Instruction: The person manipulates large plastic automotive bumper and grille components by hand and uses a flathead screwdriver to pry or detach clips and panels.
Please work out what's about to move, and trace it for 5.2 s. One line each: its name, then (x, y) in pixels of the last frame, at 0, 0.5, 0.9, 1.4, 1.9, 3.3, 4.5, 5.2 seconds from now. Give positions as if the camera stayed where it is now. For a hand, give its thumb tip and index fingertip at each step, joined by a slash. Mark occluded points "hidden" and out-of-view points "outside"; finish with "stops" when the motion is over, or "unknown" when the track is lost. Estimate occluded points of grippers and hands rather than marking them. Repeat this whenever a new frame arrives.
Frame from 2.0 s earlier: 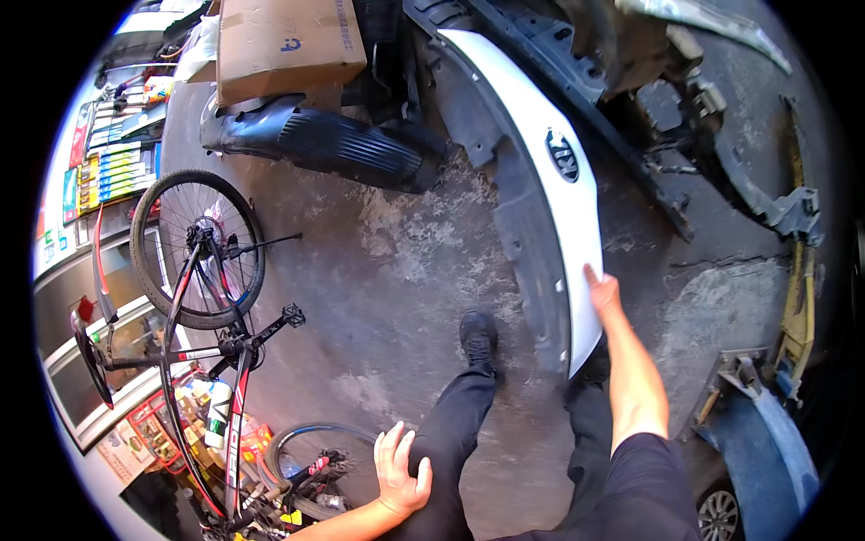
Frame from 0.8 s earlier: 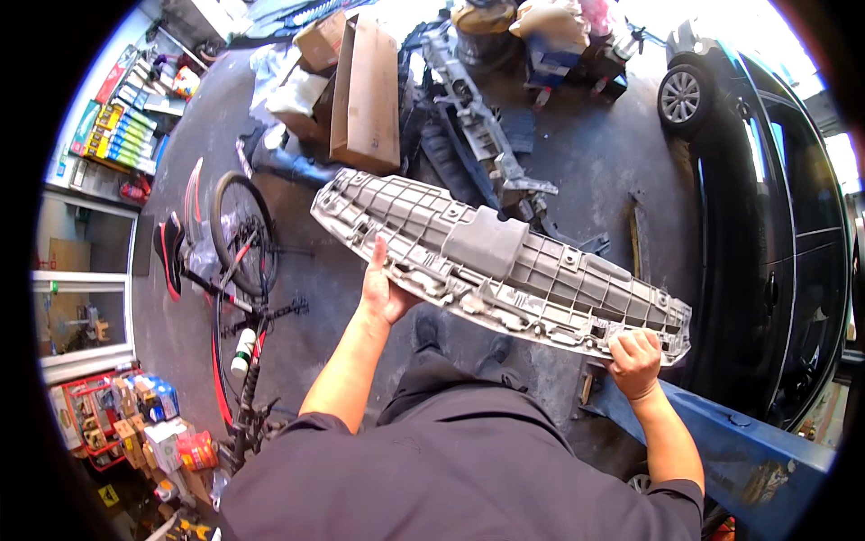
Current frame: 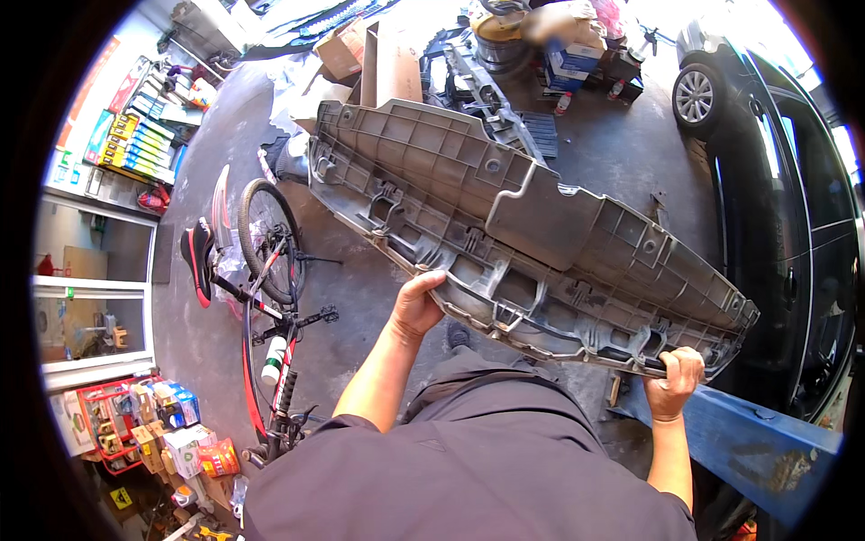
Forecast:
ribbed plastic Kia upper grille panel with white trim: (524, 246) (493, 236) (484, 235) (452, 237) (420, 501) (368, 525) (326, 540) (286, 528)
left hand: (438, 275)/(450, 265) (433, 286)/(445, 263) (427, 295)/(440, 260) (406, 344)/(413, 284) outside outside outside outside
right hand: (650, 361)/(665, 356) (650, 352)/(671, 348) (657, 353)/(675, 349) (663, 332)/(678, 332) (642, 379)/(659, 379) (557, 373)/(572, 362) (462, 433)/(449, 421) (484, 358)/(484, 340)

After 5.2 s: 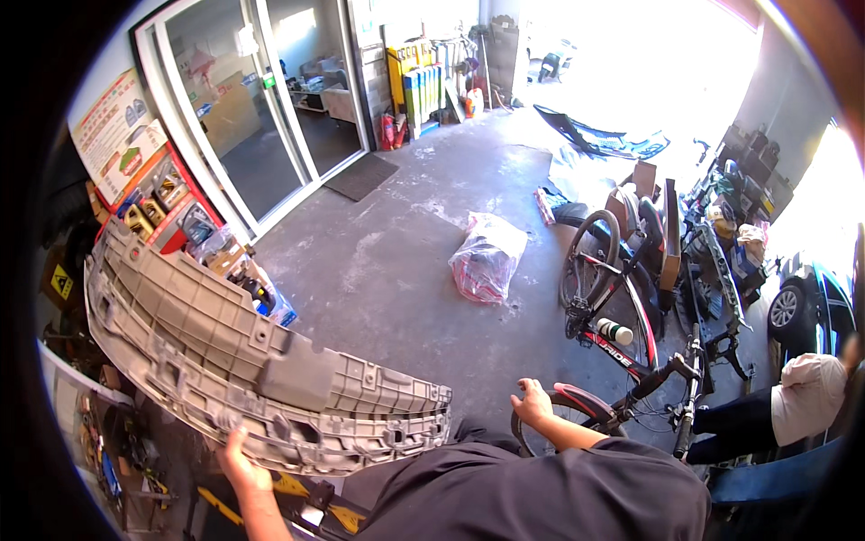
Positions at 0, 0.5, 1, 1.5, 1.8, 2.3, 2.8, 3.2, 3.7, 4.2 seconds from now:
ribbed plastic Kia upper grille panel with white trim: (250, 372) (289, 192) (344, 126) (431, 90) (467, 62) (509, 39) (560, 56) (579, 73) (593, 96) (610, 89)
left hand: (240, 428)/(228, 408) (257, 200)/(245, 206) (319, 130)/(315, 121) (406, 87)/(409, 81) (450, 62)/(449, 57) (498, 37)/(494, 35) (546, 43)/(544, 43) (563, 57)/(562, 58) (569, 71)/(568, 73) (566, 83)/(565, 84)
right hand: (511, 397)/(520, 383) (522, 290)/(531, 282) (553, 215)/(562, 212) (543, 223)/(553, 230) (555, 192)/(563, 198) (595, 141)/(600, 144) (622, 141)/(627, 146) (643, 146)/(646, 150) (647, 105)/(642, 108) (639, 88)/(640, 91)

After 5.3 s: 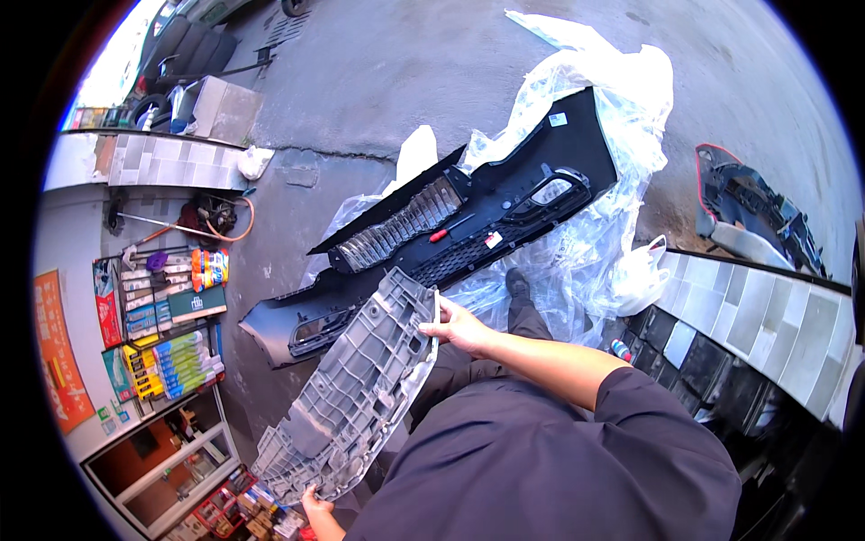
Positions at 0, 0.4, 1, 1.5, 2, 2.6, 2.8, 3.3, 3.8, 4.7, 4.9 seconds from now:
ribbed plastic Kia upper grille panel with white trim: (351, 392) (379, 382) (412, 346) (412, 323) (411, 326) (382, 344) (404, 324) (456, 330) (429, 310) (399, 289) (397, 291)
red-handled screwdriver: (447, 230) (447, 230) (447, 230) (447, 230) (447, 230) (447, 230) (447, 230) (484, 179) (482, 181) (483, 161) (483, 155)
left hand: (314, 484)/(315, 481) (349, 500)/(351, 495) (373, 479)/(372, 475) (365, 460)/(364, 450) (359, 465)/(358, 455) (374, 395)/(369, 395) (403, 355)/(395, 357) (447, 352)/(444, 352) (437, 330)/(430, 332) (419, 317)/(407, 314) (414, 317)/(404, 314)
right hand: (422, 330)/(417, 305) (448, 286)/(441, 271) (495, 225)/(485, 214) (523, 200)/(510, 189) (519, 199)/(509, 195) (524, 167)/(528, 168) (499, 162)/(502, 161) (490, 182)/(481, 179) (489, 183)/(479, 185) (480, 172)/(476, 166) (462, 156)/(458, 150)

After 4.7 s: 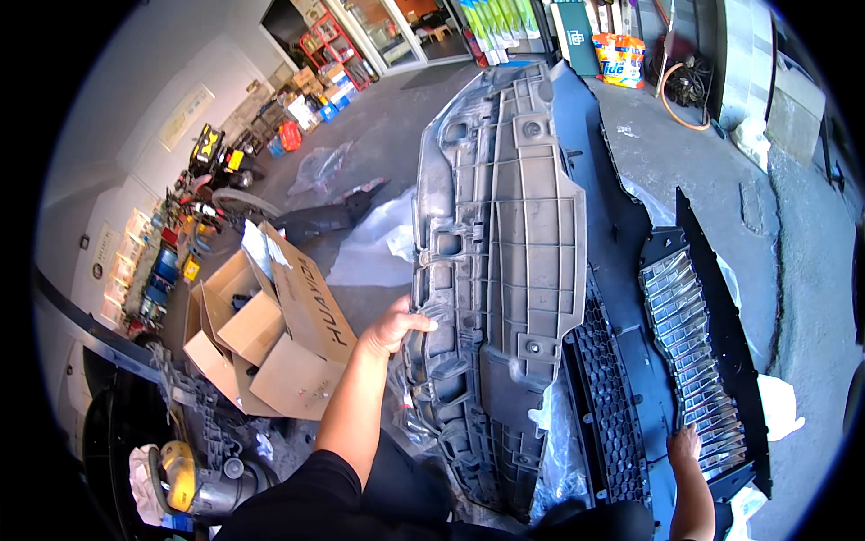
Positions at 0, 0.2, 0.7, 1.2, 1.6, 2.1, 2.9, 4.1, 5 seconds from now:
ribbed plastic Kia upper grille panel with white trim: (497, 291) (492, 287) (487, 284) (474, 269) (471, 262) (470, 252) (465, 239) (478, 234) (474, 234)
red-handled screwdriver: (693, 460) (701, 466) (508, 268) (508, 258) (501, 246) (498, 236) (493, 219) (449, 186) (459, 187)
left hand: (431, 326)/(447, 299) (432, 316)/(446, 294) (425, 302)/(441, 259) (415, 258)/(428, 249) (407, 245)/(423, 247) (403, 237)/(420, 239) (397, 225)/(416, 220) (424, 223)/(430, 210) (387, 188)/(435, 201)
right hand: (675, 439)/(684, 432) (711, 427)/(722, 420) (561, 273)/(558, 261) (550, 257)/(559, 254) (543, 244)/(554, 241) (541, 235)/(552, 229) (537, 214)/(546, 211) (496, 200)/(463, 158) (472, 208)/(472, 167)

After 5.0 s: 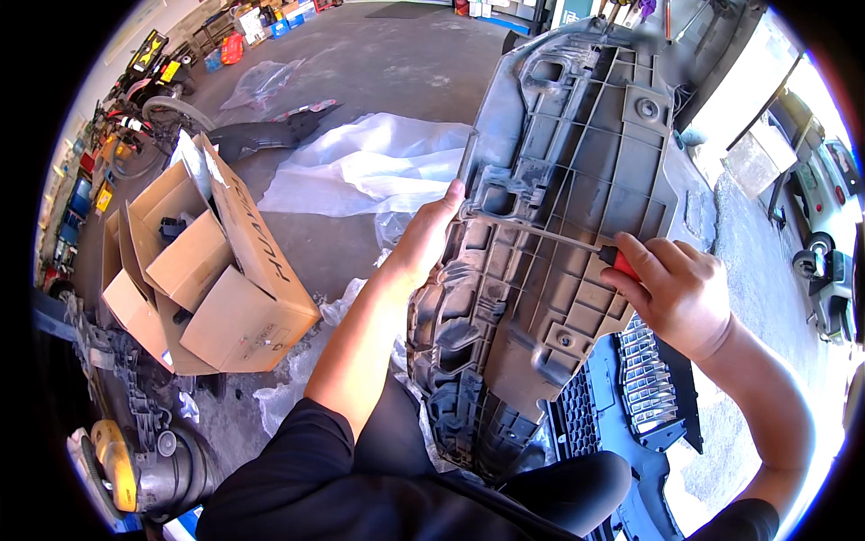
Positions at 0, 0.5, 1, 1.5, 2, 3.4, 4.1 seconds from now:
ribbed plastic Kia upper grille panel with white trim: (541, 257) (531, 262) (532, 261) (527, 262) (527, 260) (516, 255) (508, 259)
red-handled screwdriver: (597, 250) (585, 255) (586, 254) (584, 250) (582, 246) (588, 240) (569, 238)
left hand: (454, 180)/(490, 201) (454, 184)/(487, 207) (453, 185)/(488, 209) (453, 189)/(480, 208) (453, 187)/(481, 207) (446, 186)/(464, 200) (446, 189)/(456, 198)
right hand: (611, 279)/(623, 246) (609, 284)/(617, 264) (613, 266)/(618, 271) (608, 265)/(618, 271) (609, 261)/(615, 247) (629, 225)/(628, 212) (621, 240)/(619, 247)

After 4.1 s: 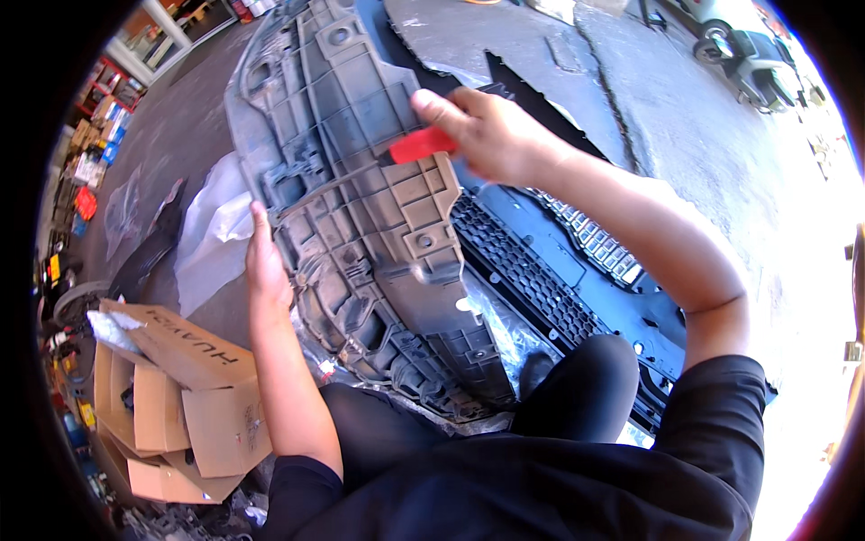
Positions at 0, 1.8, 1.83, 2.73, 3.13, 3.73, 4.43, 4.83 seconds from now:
ribbed plastic Kia upper grille panel with white trim: (358, 216) (369, 227) stops
red-handled screwdriver: (378, 161) (377, 160) (378, 160) (399, 179) (403, 195) (307, 177) (313, 176) (313, 172)
left hand: (253, 205)/(280, 199) (262, 204)/(300, 199) (263, 204)/(300, 199) (260, 205)/(299, 201) (272, 207)/(305, 202) (280, 207)/(301, 199) (287, 205)/(311, 200) (291, 207)/(313, 198)
right hand: (429, 124)/(446, 130) (415, 99)/(431, 111) (414, 111)/(432, 120) (443, 161)/(444, 157) (437, 183)/(441, 195) (304, 214)/(314, 207) stops

